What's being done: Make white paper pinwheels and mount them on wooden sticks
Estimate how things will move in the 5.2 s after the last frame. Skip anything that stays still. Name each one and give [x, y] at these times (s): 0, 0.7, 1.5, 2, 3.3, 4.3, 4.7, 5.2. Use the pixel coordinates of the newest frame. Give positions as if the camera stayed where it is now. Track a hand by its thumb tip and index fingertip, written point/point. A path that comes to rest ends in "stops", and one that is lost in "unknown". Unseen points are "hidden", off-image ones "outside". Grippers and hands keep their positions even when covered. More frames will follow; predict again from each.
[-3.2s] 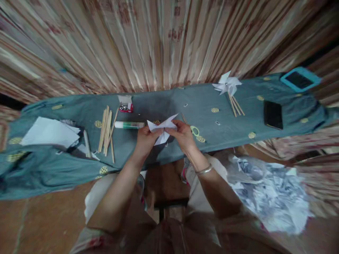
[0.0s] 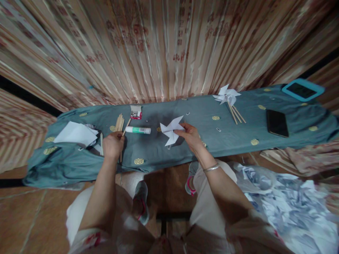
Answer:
white paper pinwheel: [172, 131] [172, 144] [178, 142] [178, 141] [180, 132] [168, 127] [164, 124] [164, 122]
wooden stick: [122, 135] [159, 137] [172, 147] [173, 146] [170, 142] [161, 142] [158, 139] [157, 138]
left hand: [123, 136]/[124, 134] [160, 145]/[159, 144] [171, 152]/[172, 152] [171, 153]/[172, 151] [169, 149]/[170, 149] [163, 146]/[162, 143] [160, 141]/[160, 140] [160, 140]/[158, 138]
right hand: [174, 131]/[175, 127] [174, 143]/[174, 140] [185, 142]/[182, 140] [186, 142]/[183, 139] [180, 133]/[181, 131] [168, 129]/[171, 127] [168, 124]/[170, 126] [169, 123]/[172, 127]

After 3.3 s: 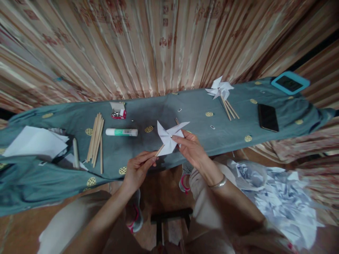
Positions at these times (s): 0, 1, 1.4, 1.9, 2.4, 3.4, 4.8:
white paper pinwheel: [171, 136] [157, 129] [152, 126] [152, 123] [152, 122] [152, 123] [161, 129]
wooden stick: [160, 150] [150, 147] [146, 144] [145, 143] [146, 142] [146, 142] [151, 146]
left hand: [160, 157]/[160, 156] [152, 152]/[152, 147] [149, 147]/[148, 144] [148, 146]/[147, 142] [148, 145]/[146, 141] [149, 145]/[147, 141] [152, 151]/[151, 147]
right hand: [172, 137]/[173, 134] [157, 132]/[161, 129] [157, 125]/[160, 128] [158, 125]/[162, 128] [155, 126]/[159, 130] [155, 127]/[159, 130] [163, 123]/[164, 119]

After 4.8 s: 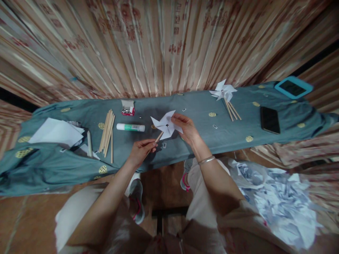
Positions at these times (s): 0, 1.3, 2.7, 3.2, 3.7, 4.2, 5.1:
white paper pinwheel: [167, 125] [168, 125] [162, 117] [161, 117] [162, 118] [167, 121] [168, 123]
left hand: [159, 144]/[157, 141] [160, 144]/[158, 141] [158, 137]/[155, 135] [158, 136]/[156, 135] [158, 137]/[156, 135] [161, 141]/[159, 138] [164, 139]/[162, 137]
right hand: [169, 119]/[171, 116] [170, 119]/[172, 121] [163, 123]/[167, 119] [163, 124]/[167, 120] [175, 112]/[172, 116] [171, 118]/[170, 118] [171, 117]/[169, 117]

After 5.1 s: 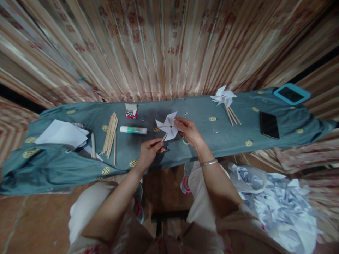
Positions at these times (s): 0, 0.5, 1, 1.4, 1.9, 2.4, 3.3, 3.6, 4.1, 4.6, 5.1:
white paper pinwheel: [170, 126] [171, 126] [170, 125] [169, 124] [167, 123] [166, 121] [167, 121] [167, 121] [166, 120] [171, 125] [173, 124]
right hand: [174, 121]/[171, 121] [174, 121]/[174, 121] [173, 122]/[174, 121] [173, 123]/[172, 120] [172, 123]/[171, 122] [170, 124]/[171, 129] [171, 124]/[172, 127] [171, 126]/[171, 129] [177, 119]/[177, 126] [190, 113]/[188, 116] [181, 118]/[182, 119]

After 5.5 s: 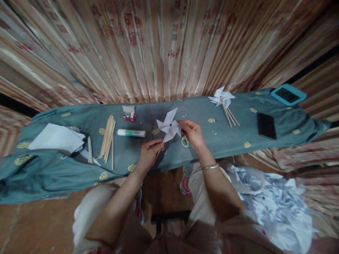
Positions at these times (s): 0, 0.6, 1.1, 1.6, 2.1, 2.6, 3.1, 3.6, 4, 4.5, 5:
white paper pinwheel: [171, 125] [171, 126] [172, 126] [173, 127] [174, 129] [174, 128] [171, 126] [169, 129] [166, 136] stops
right hand: [178, 123]/[178, 124] [175, 127]/[175, 125] [178, 123]/[177, 128] [182, 121]/[182, 129] [183, 120]/[183, 129] [181, 121]/[182, 130] [179, 125]/[178, 128] [178, 129]/[177, 130] [172, 134]/[173, 132] [171, 130]/[172, 129] [170, 134]/[172, 133]

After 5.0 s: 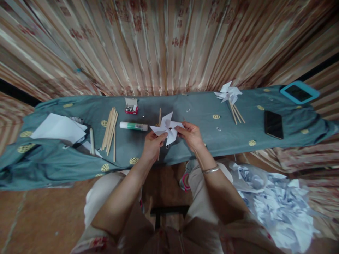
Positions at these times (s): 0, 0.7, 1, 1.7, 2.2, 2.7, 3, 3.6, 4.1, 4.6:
wooden stick: [159, 134] [160, 129] [160, 129] [163, 130] stops
right hand: [174, 127]/[175, 127] [172, 136]/[173, 131] [172, 137]/[173, 132] [173, 137]/[174, 132] [173, 137]/[174, 134] stops

